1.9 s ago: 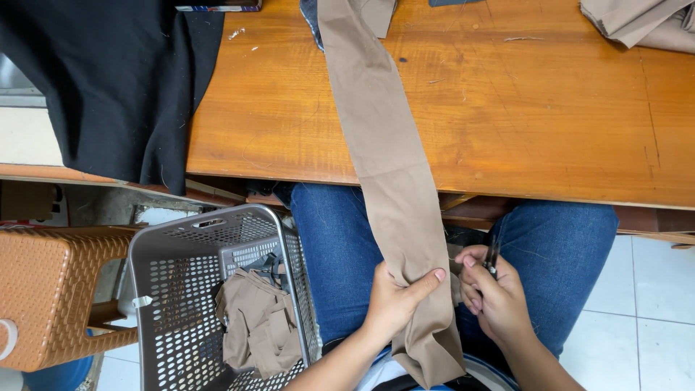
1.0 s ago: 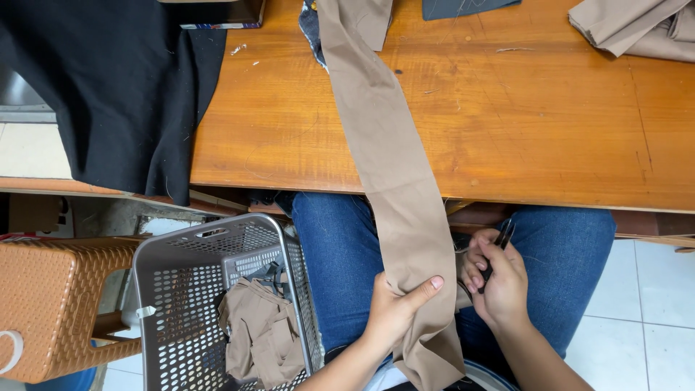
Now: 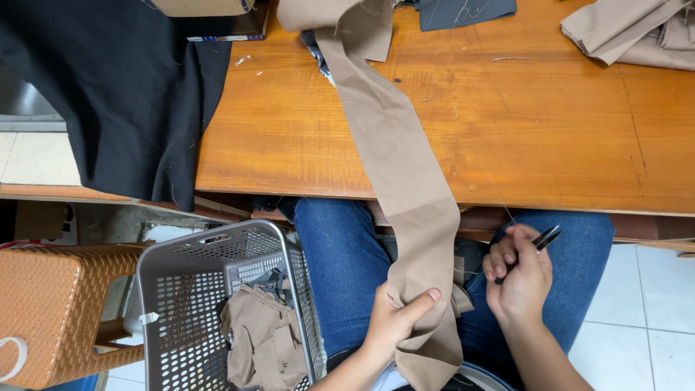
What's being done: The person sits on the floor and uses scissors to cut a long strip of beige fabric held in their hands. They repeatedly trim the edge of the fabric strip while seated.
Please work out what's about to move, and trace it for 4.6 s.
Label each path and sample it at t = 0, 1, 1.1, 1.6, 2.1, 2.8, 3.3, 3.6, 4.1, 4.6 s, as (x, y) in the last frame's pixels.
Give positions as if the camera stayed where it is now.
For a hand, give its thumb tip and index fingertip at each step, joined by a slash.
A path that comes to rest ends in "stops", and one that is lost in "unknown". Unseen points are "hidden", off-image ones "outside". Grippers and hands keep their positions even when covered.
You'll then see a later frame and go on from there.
long beige fabric strip: (408, 187) (399, 182) (400, 184) (400, 173) (371, 171) (377, 179) (374, 185) stops
black thread snips (scissors): (541, 241) (554, 227) (535, 233) (526, 266) (563, 241) (487, 312) (492, 331) (499, 336) (498, 340) (496, 342)
left hand: (435, 293)/(433, 275) (418, 317)/(415, 297) (421, 319)/(423, 302) (381, 249)/(394, 228) (389, 280)/(396, 278) (400, 307)/(408, 283) (339, 315)/(427, 253) outside/(446, 305) (413, 304)/(443, 278) (410, 295)/(418, 254)
right hand: (516, 232)/(511, 234) (526, 217)/(518, 220) (509, 226)/(503, 231) (511, 255)/(502, 260) (555, 222)/(551, 225) (480, 299)/(450, 291) (459, 334)/(458, 334) (468, 334)/(464, 337) (466, 338)/(463, 337) (460, 344)/(463, 344)

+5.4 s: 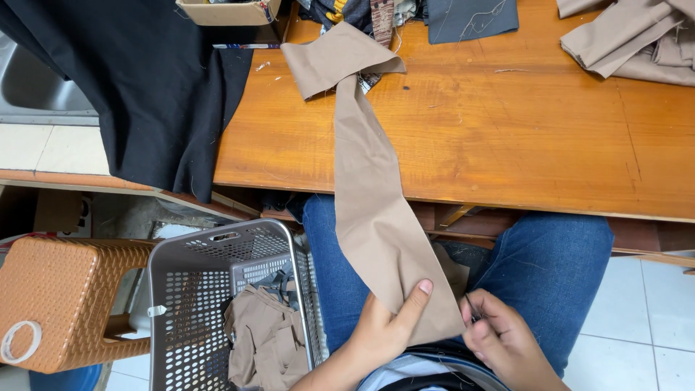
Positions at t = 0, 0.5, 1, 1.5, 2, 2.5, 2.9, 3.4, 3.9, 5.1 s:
black thread snips (scissors): (475, 318) (481, 321) (482, 336) (473, 336) (470, 331) stops
left hand: (425, 285)/(430, 272) (426, 283)/(437, 273) (452, 311)/(439, 287) (454, 309)/(434, 289) (454, 309)/(435, 287) (453, 309)/(433, 285) (452, 309)/(432, 283) (449, 300)/(424, 261) (451, 305)/(427, 264) (453, 306)/(432, 268)
right hand: (477, 324)/(463, 326) (458, 322)/(465, 330) (492, 306)/(456, 326) (478, 309)/(441, 322) (472, 307)/(447, 341) (470, 309)/(450, 345) (467, 309)/(453, 345) (469, 307)/(454, 347) (471, 304)/(454, 337) (471, 303)/(453, 341)

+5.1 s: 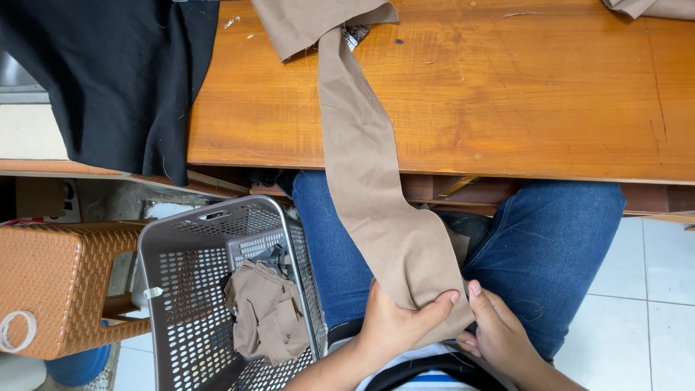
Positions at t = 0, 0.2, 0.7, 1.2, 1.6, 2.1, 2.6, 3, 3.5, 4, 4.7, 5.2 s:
black thread snips (scissors): (470, 310) (470, 310) (469, 310) (470, 309) (470, 297) (473, 298) (474, 293) (474, 293) (473, 291) (474, 293) (471, 281) (471, 281)
left hand: (452, 292)/(429, 251) (452, 292)/(426, 249) (452, 292)/(426, 249) (452, 290)/(429, 252) (448, 287)/(433, 256) (454, 293)/(439, 264) (458, 297)/(443, 269) (457, 297)/(443, 269) (457, 297)/(445, 270) (458, 295)/(444, 266) (460, 301)/(448, 278) (463, 303)/(454, 284)
right hand: (471, 282)/(452, 320) (470, 282)/(453, 321) (469, 281)/(453, 322) (468, 281)/(457, 322) (472, 278)/(455, 318) (472, 275)/(463, 322) (475, 274)/(469, 326) (475, 274)/(469, 328) (474, 274)/(466, 325) (476, 272)/(469, 326) (479, 269)/(472, 316) (478, 267)/(470, 318)

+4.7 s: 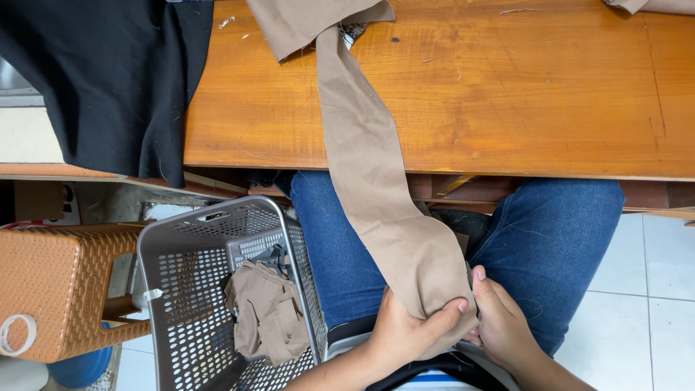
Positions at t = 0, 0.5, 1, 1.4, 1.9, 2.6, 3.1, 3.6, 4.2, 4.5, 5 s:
black thread snips (scissors): (470, 280) (470, 280) (470, 280) (478, 300) (486, 302) (493, 307) (478, 304) (470, 296) (467, 291) stops
left hand: (459, 301)/(447, 279) (461, 303)/(452, 284) (461, 301)/(452, 279) (457, 297)/(454, 268) (402, 293)/(439, 250) (446, 285)/(438, 269) (458, 293)/(450, 277) (453, 292)/(448, 273) (457, 293)/(456, 278) stops
right hand: (478, 268)/(471, 315) (477, 267)/(470, 318) (476, 267)/(470, 317) (488, 282)/(441, 280) (461, 305)/(473, 316) (511, 290)/(463, 286) (481, 280)/(450, 282) (478, 285)/(454, 273) (477, 288)/(460, 276) (474, 283)/(448, 272) (474, 283)/(450, 273)

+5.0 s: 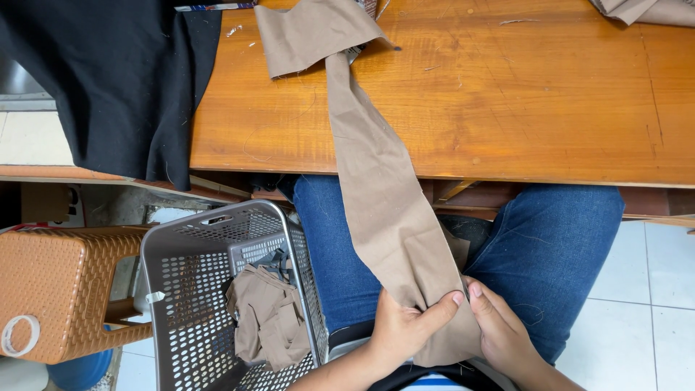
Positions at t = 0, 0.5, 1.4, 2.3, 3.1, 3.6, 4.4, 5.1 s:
left hand: (458, 296)/(454, 277) (458, 296)/(454, 276) (457, 295)/(448, 281) (457, 295)/(452, 279) (447, 288)/(445, 271) (455, 295)/(449, 274) stops
right hand: (475, 287)/(450, 277) (474, 286)/(448, 278) (470, 284)/(434, 291) (470, 285)/(441, 280) (474, 285)/(454, 278) (476, 280)/(450, 273) (475, 280)/(451, 276) (474, 280)/(446, 279)

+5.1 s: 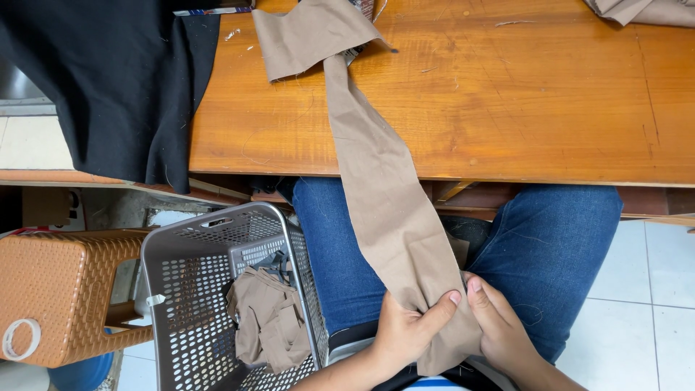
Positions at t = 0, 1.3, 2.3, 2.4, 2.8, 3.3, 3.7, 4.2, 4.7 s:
long beige fabric strip: (381, 185) (382, 185) (382, 191) (385, 191) (376, 198) stops
black thread snips (scissors): (466, 289) (464, 288) (482, 312) (482, 312) (485, 312) (473, 296) (471, 295) stops
left hand: (455, 295)/(459, 277) (455, 296)/(459, 276) (416, 268)/(446, 240) (440, 285)/(433, 231) (451, 291)/(442, 271) (455, 294)/(441, 277) stops
right hand: (472, 280)/(444, 280) (470, 277)/(438, 285) (461, 314)/(476, 325) (463, 314)/(476, 324) (492, 293)/(450, 285) (478, 287)/(443, 277) (476, 289)/(442, 282) (472, 286)/(438, 289) (471, 286)/(439, 291)

